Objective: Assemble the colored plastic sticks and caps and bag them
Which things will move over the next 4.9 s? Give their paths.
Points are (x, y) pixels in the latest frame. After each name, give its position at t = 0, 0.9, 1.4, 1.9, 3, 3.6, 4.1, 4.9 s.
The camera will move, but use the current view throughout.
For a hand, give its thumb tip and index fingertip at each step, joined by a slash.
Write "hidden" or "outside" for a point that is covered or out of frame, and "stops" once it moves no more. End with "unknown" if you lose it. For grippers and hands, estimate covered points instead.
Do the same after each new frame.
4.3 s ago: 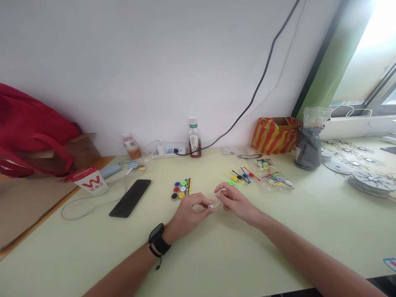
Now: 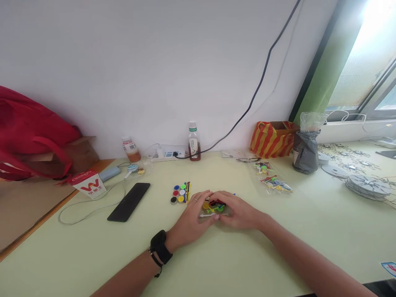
clear plastic bag: (244, 156) (244, 156) (243, 155) (245, 143) (208, 172) (204, 163) (207, 163) (207, 154)
left hand: (216, 215)/(215, 194) (210, 207)/(212, 197) (206, 200)/(209, 193) (205, 157)/(205, 151) (203, 165)/(202, 170) (196, 160)/(195, 160) (193, 157)/(195, 161) (196, 160)/(197, 159)
right hand: (219, 216)/(209, 203) (248, 163)/(247, 163) (250, 162)/(246, 164) (255, 141)/(255, 141) (211, 166)/(212, 170) (214, 175)/(210, 162) (217, 164)/(215, 158) (218, 153)/(221, 158)

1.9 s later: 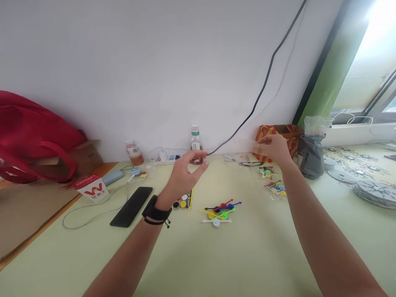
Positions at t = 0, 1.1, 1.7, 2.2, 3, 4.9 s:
clear plastic bag: (249, 148) (213, 182) (208, 170) (211, 170) (211, 161) (217, 169)
left hand: (208, 163)/(209, 157) (206, 170)/(205, 176) (199, 165)/(198, 165) (196, 161)/(198, 166) (199, 165)/(200, 163) (197, 158)/(216, 170)
right hand: (258, 145)/(258, 145) (214, 171)/(216, 175) (217, 181)/(213, 166) (220, 169)/(218, 162) (221, 158)/(224, 162) (230, 161)/(205, 173)

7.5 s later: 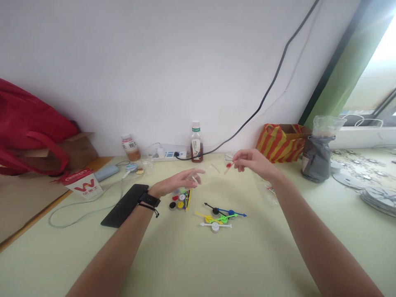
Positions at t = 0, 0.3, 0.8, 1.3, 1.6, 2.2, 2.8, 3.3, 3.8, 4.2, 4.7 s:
red plastic arrow spinner: (229, 165) (228, 160) (218, 175) (210, 182) (198, 186) hidden hidden hidden hidden hidden hidden
black plastic arrow spinner: (216, 210) (216, 210) (216, 210) (216, 210) (216, 210) (216, 209) (231, 155) (207, 179) (206, 178) (204, 183) (203, 182)
clear plastic bag: (207, 173) (208, 175) (207, 177) (208, 178) (206, 178) (203, 173) (205, 177) (208, 183) (208, 182) (209, 181) (208, 176)
left hand: (198, 185)/(206, 174) (202, 187)/(210, 180) (205, 185)/(215, 182) (205, 187)/(216, 184) (202, 184)/(212, 182) (196, 178)/(208, 175) (201, 183)/(211, 179) (206, 185)/(217, 180) (205, 184)/(217, 178) (205, 185)/(217, 180) (204, 169)/(212, 183)
right hand: (235, 164)/(234, 164) (239, 158)/(236, 160) (228, 171)/(224, 174) (228, 167)/(226, 168) (222, 196)/(219, 197) (213, 210)/(209, 207) (238, 147)/(239, 147) (214, 169)/(215, 170) (213, 170)/(214, 170) (214, 166)/(214, 177) (229, 161)/(226, 163)

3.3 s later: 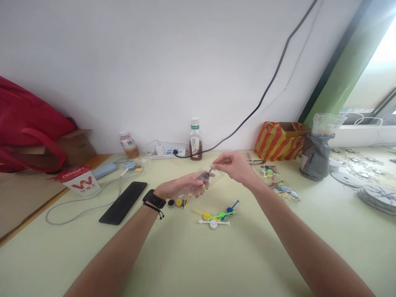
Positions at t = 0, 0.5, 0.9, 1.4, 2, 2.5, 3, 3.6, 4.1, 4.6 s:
red plastic arrow spinner: hidden hidden hidden hidden (201, 175) (209, 187) (212, 188) (212, 189) hidden hidden
black plastic arrow spinner: (205, 177) (204, 176) (202, 181) (201, 180) (202, 170) (216, 186) (218, 187) (217, 187) (218, 187) (220, 184)
blue plastic arrow spinner: (230, 210) (230, 210) (230, 210) (230, 210) (233, 198) (238, 163) (222, 160) (221, 163) (213, 176) (214, 183)
clear plastic bag: (207, 181) (206, 180) (207, 179) (206, 174) (209, 168) (213, 183) (215, 184) (213, 181) stops
left hand: (204, 183)/(216, 178) (203, 182)/(215, 176) (203, 183)/(215, 177) (202, 167)/(211, 181) (207, 176)/(205, 174) (212, 188)/(211, 181) (214, 197)/(215, 179) (215, 198)/(218, 182) (217, 196)/(217, 186) (217, 195)/(216, 178)
right hand: (212, 167)/(214, 167) (211, 167)/(213, 168) (213, 164)/(213, 175) (227, 158)/(225, 161) (240, 195)/(238, 195) (247, 160)/(245, 161) (232, 157)/(227, 158) (230, 159)/(223, 158) (220, 169)/(215, 172) (226, 170)/(224, 175)

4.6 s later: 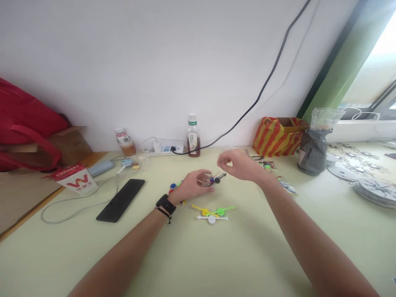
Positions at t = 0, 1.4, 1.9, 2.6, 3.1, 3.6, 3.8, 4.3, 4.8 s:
red plastic arrow spinner: hidden hidden (206, 180) hidden hidden hidden hidden hidden (217, 179)
black plastic arrow spinner: (217, 180) (212, 178) (214, 185) (216, 180) (214, 177) (206, 173) (208, 175) (210, 177) (216, 175)
blue plastic arrow spinner: (212, 179) (206, 173) (211, 178) (209, 176) (209, 174) (205, 173) (206, 176) (208, 178) (215, 177)
left hand: (215, 191)/(213, 175) (213, 186)/(211, 171) (214, 190)/(214, 181) (214, 187)/(213, 180) (212, 185)/(211, 177) (213, 180)/(211, 175) (214, 183)/(210, 174) (216, 184)/(215, 176) (214, 181)/(211, 170)
right hand: (223, 167)/(222, 171) (219, 163)/(218, 167) (220, 191)/(225, 192) (222, 185)/(219, 180) (219, 187)/(218, 185) (220, 174)/(216, 171) (223, 165)/(220, 168) stops

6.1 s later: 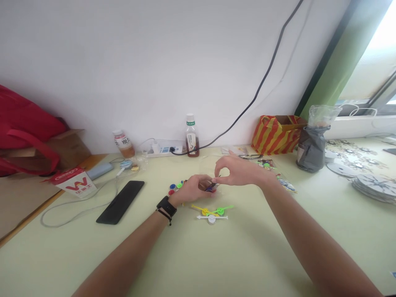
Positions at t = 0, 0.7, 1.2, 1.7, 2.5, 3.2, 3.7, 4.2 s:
black plastic arrow spinner: (211, 187) (213, 187) (209, 184) (213, 183) (205, 176) (206, 179) (205, 184) (206, 185)
blue plastic arrow spinner: (210, 189) (210, 189) (207, 186) (210, 185) (208, 176) (204, 181) (204, 184) (205, 186)
green plastic arrow spinner: (220, 211) (220, 211) (220, 211) (220, 211) (220, 211) (220, 211) (222, 200) (227, 178)
yellow plastic arrow spinner: (205, 212) (205, 212) (205, 212) (205, 212) (205, 212) (205, 212) (204, 204) (204, 201)
left hand: (217, 198)/(217, 187) (216, 200)/(218, 186) (216, 192)/(215, 185) (217, 193)/(217, 184) (214, 183)/(213, 177) (215, 187)/(213, 180) (213, 193)/(213, 185) (208, 165)/(208, 164)
right hand: (215, 182)/(220, 182) (220, 192)/(224, 186) (211, 175)/(218, 181) (218, 168)/(218, 171) (218, 180)/(217, 178) (228, 192)/(233, 188) (230, 198)/(226, 203) (235, 178)/(226, 181)

